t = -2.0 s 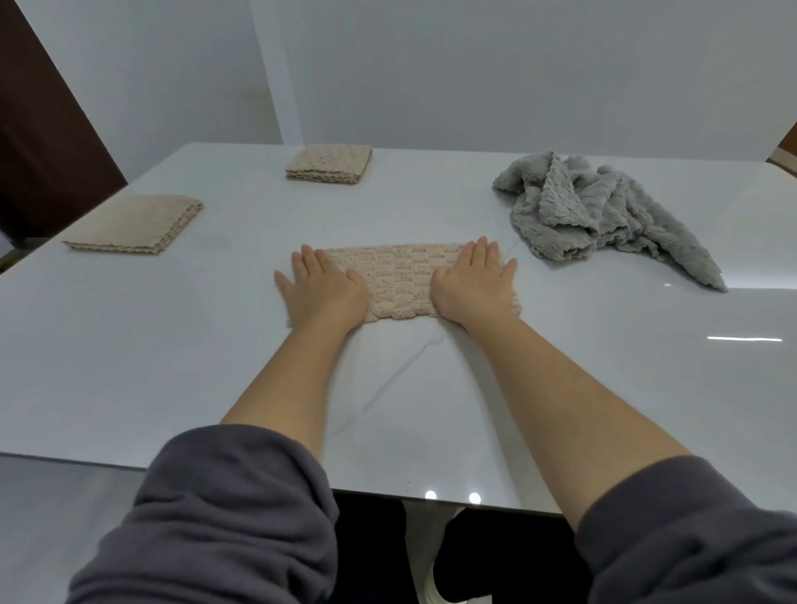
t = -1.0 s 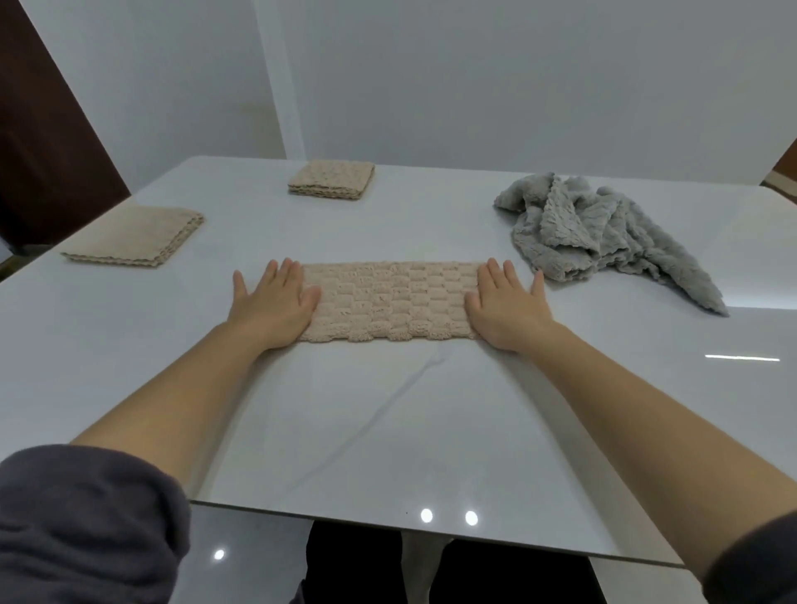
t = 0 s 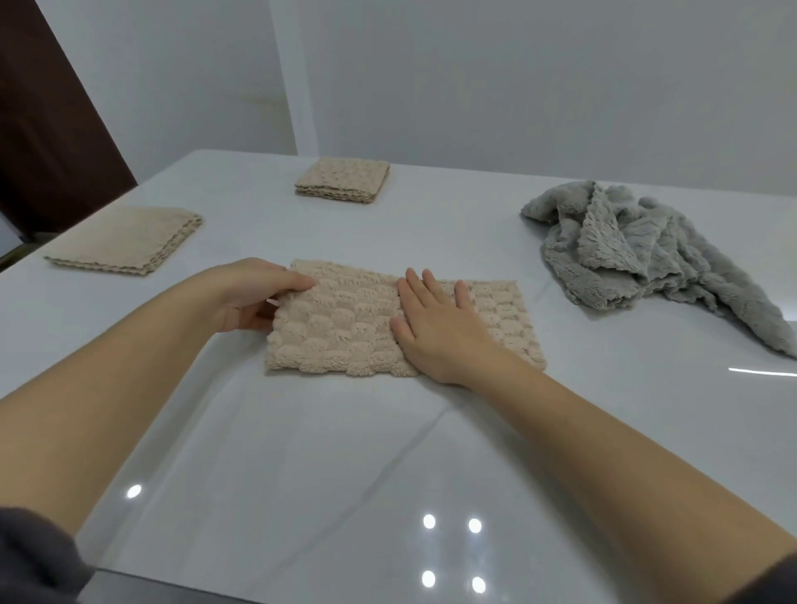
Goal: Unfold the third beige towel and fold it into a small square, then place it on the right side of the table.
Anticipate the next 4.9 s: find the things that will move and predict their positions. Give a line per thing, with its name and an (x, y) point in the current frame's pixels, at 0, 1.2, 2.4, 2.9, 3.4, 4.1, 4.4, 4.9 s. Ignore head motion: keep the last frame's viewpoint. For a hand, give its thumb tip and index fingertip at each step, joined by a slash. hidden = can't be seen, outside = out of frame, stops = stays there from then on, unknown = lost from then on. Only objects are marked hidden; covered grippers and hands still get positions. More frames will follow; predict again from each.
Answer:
beige textured towel: (401, 324) (464, 318) (454, 348) (437, 342) (419, 336) (435, 334) stops
left hand: (317, 288)/(312, 296) (468, 300)/(452, 260) (390, 333)/(392, 311) (395, 342)/(382, 333) (386, 272)/(381, 244) (425, 308)/(411, 272) stops
right hand: (396, 313)/(403, 275) (489, 262)/(470, 273) (450, 306)/(450, 260) (433, 296)/(428, 265) (435, 280)/(422, 260) (474, 332)/(472, 334) (453, 361)/(466, 378) (476, 364)/(484, 377)

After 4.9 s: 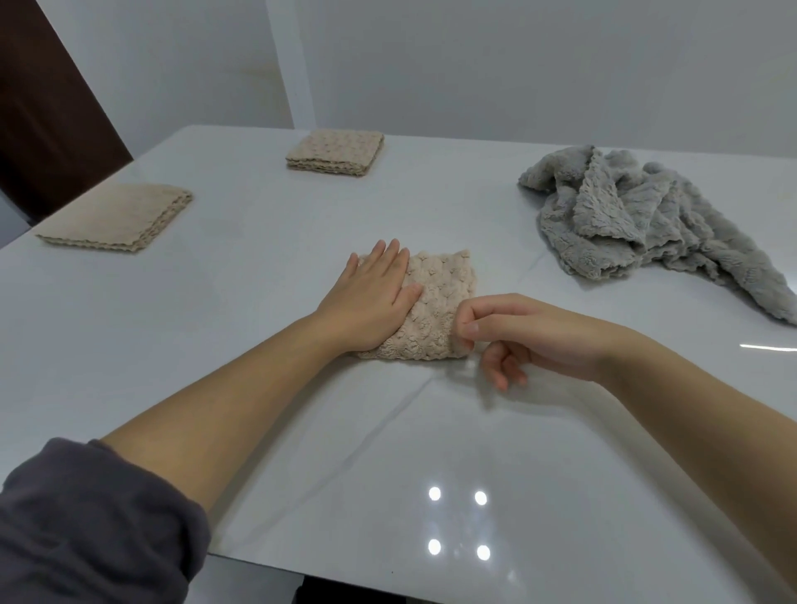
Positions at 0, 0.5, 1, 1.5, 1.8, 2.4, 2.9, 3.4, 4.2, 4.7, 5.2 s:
beige textured towel: (417, 306) (418, 309) (417, 308) (405, 308) (408, 309) (398, 305) (401, 306) (399, 307) (400, 301) (396, 308) (397, 313)
left hand: (413, 282)/(402, 246) (413, 282)/(400, 246) (414, 277)/(402, 241) (393, 292)/(387, 251) (394, 294)/(387, 255) (356, 321)/(336, 227) (384, 290)/(362, 248) (382, 297)/(362, 254) (387, 293)/(364, 253) (337, 306)/(307, 226) (381, 295)/(362, 253)
right hand: (458, 334)/(466, 346) (485, 352)/(487, 353) (515, 313)/(504, 311) (412, 295)/(429, 254) (412, 300)/(428, 257) (436, 252)/(443, 217) (412, 273)/(413, 230) (412, 290)/(419, 251) (409, 284)/(416, 244) (444, 238)/(449, 228) (408, 294)/(418, 253)

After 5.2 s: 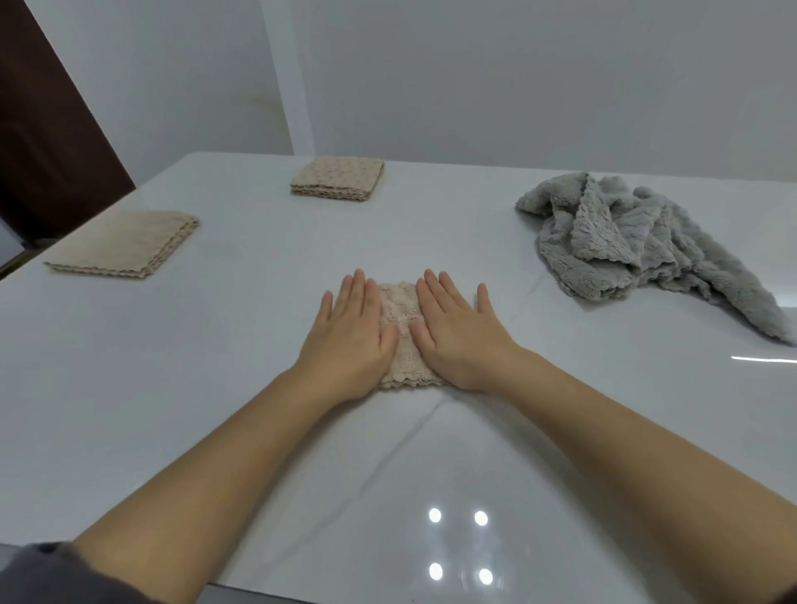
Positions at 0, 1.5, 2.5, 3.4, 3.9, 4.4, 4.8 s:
beige textured towel: (405, 336) (407, 336) (561, 337) (567, 338) (569, 339) (586, 319) (591, 258)
gray textured towel: (714, 270) (714, 270) (714, 270) (714, 270) (687, 253) (529, 235) (501, 257)
crumpled gray towel bundle: (593, 237) (593, 237) (610, 230) (535, 238) (515, 235) (365, 267) (330, 291)
left hand: (389, 319)/(369, 278) (362, 296)/(350, 295) (596, 216)/(595, 163) (552, 244)/(543, 235) (598, 245)/(613, 250) (447, 261)/(434, 268) (476, 251)/(478, 245)
right hand: (415, 318)/(424, 277) (428, 286)/(424, 269) (565, 305)/(555, 307) (567, 305)/(567, 307) (567, 306)/(571, 308) (598, 283)/(580, 297) (602, 228)/(593, 248)

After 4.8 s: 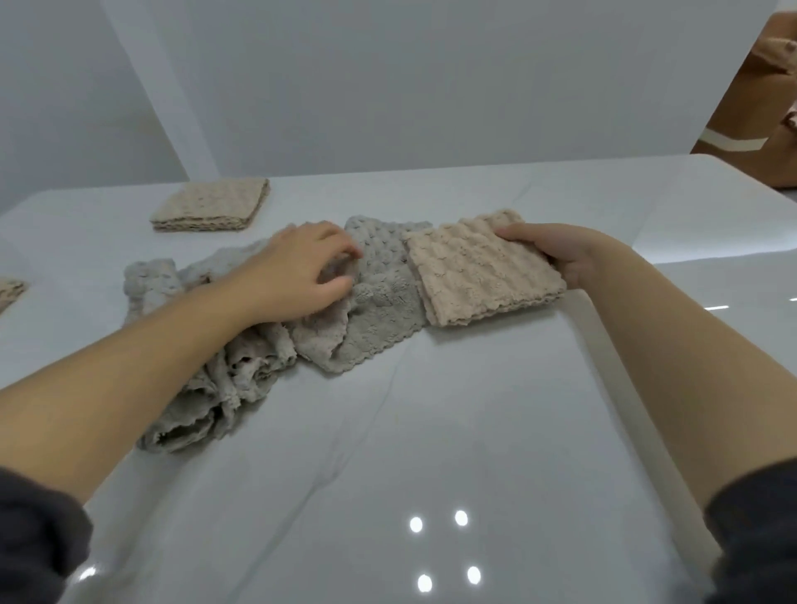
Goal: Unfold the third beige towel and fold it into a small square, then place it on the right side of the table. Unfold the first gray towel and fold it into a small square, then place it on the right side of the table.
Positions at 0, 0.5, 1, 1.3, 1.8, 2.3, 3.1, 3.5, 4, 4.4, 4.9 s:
beige textured towel: (483, 268) (491, 230) (486, 218) (482, 198) stops
gray textured towel: (364, 293) (366, 286) (362, 284) (363, 284) (361, 281) (329, 305) (286, 386) (322, 503) (335, 446) (345, 451) (312, 563)
crumpled gray towel bundle: (209, 342) (150, 339) stops
left hand: (351, 281)/(361, 269) (331, 299)/(357, 268) (331, 298)/(357, 268) (330, 298)/(356, 271) (333, 296)/(357, 271) (278, 320)/(286, 280) (237, 407)/(242, 410) (223, 425)/(233, 437) (260, 405)/(256, 421) (328, 441)/(320, 368) (261, 597)/(273, 510)
right hand: (493, 232)/(489, 254) (513, 192)/(531, 176) (450, 230)/(451, 202) (447, 207)/(450, 186) (440, 197)/(444, 184) (361, 282)/(359, 252) (359, 360)/(371, 351) (417, 347)/(443, 373) (361, 361)/(379, 318) (372, 381)/(382, 324) outside/(379, 493)

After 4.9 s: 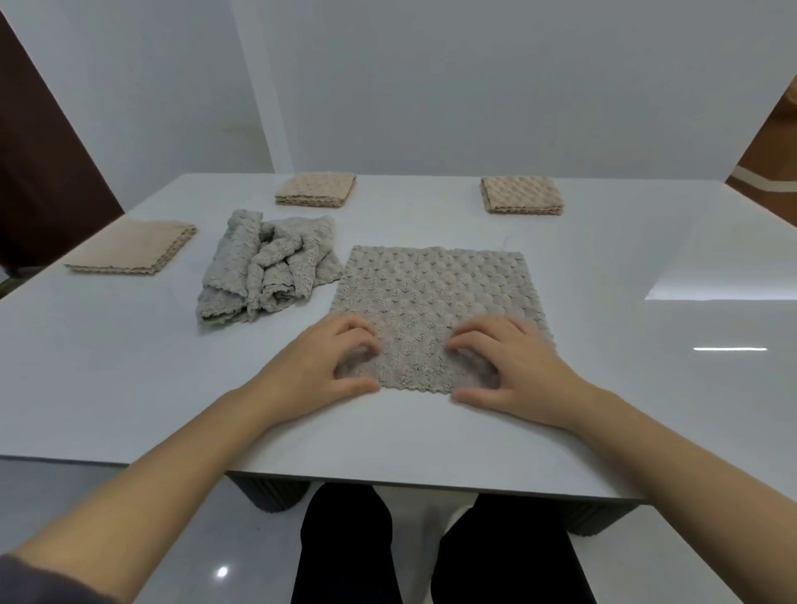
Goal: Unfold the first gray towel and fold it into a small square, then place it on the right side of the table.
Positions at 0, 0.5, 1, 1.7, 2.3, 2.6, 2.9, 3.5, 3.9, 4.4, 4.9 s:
gray textured towel: (436, 316) (426, 308) (428, 306) (424, 298) (425, 292) (425, 282) (431, 277) (429, 273) (423, 255) (429, 323) (434, 307)
left hand: (382, 381)/(381, 352) (328, 351)/(333, 351) (330, 279)/(328, 295) (348, 271)/(344, 274) (347, 267)/(348, 263) (345, 252)/(341, 244) (342, 252)/(333, 237) (335, 234)/(327, 242) (324, 207)/(327, 230) (303, 263)/(297, 293) (357, 249)/(334, 238)
right hand: (452, 393)/(446, 350) (513, 343)/(490, 330) (516, 274)/(531, 293) (494, 280)/(500, 278) (497, 273)/(503, 268) (498, 254)/(508, 252) (507, 242)/(520, 239) (516, 230)/(534, 244) (515, 198)/(520, 221) (530, 247)/(547, 279) (508, 248)/(523, 238)

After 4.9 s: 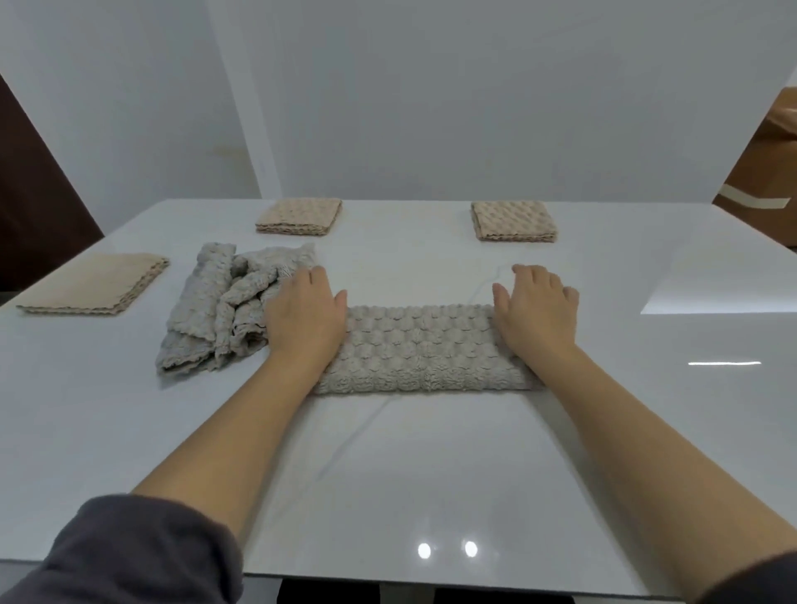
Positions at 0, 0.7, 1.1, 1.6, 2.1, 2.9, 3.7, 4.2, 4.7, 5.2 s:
gray textured towel: (423, 349) (414, 351) (412, 351) (410, 353) (417, 352) (412, 351) (418, 352) (415, 352) (417, 354) (377, 353)
left hand: (338, 287)/(314, 275) (351, 336)/(335, 305) (350, 337)/(333, 305) (350, 337)/(334, 305) (425, 317)/(405, 267) (349, 334)/(330, 304) (405, 335)/(389, 300) (326, 348)/(307, 324) (341, 332)/(331, 341) (313, 286)/(310, 296)
right hand: (501, 283)/(516, 271) (426, 323)/(439, 288) (387, 338)/(398, 303) (442, 334)/(456, 299) (454, 335)/(468, 302) (382, 333)/(388, 296) (420, 336)/(427, 301) (498, 338)/(503, 304) (418, 343)/(422, 307) (372, 339)/(375, 320)

